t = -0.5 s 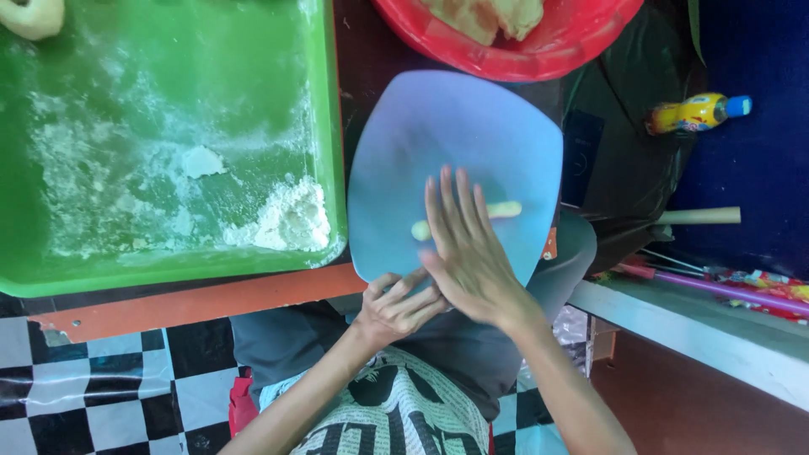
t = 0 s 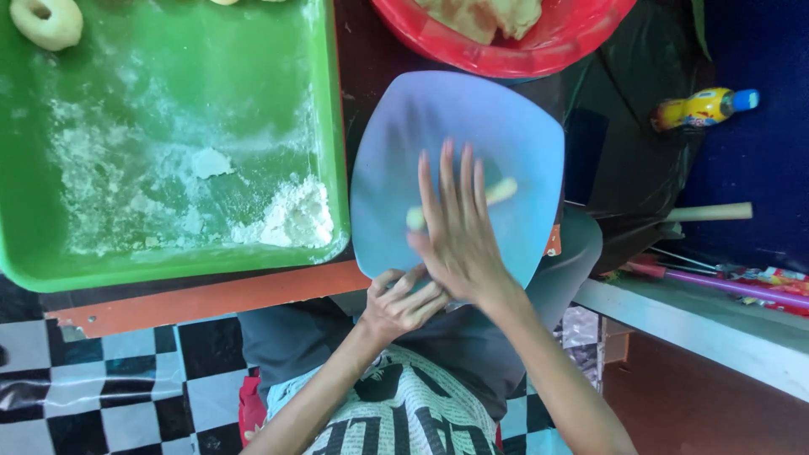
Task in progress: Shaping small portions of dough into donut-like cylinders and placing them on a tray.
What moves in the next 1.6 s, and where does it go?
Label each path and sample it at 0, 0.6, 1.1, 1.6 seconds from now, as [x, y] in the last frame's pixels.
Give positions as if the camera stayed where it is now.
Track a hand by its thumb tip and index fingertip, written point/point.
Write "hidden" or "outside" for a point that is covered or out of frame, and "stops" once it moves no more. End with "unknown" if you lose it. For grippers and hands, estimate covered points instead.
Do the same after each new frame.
small pale dough roll: [463, 205] [455, 187] [466, 237] [457, 177]
left hand: [452, 293]/[445, 292] [456, 282]/[448, 281] [434, 278]/[449, 301] [458, 296]/[458, 287]
right hand: [406, 230]/[421, 159] [390, 189]/[394, 121] [440, 291]/[435, 221] [392, 180]/[404, 109]

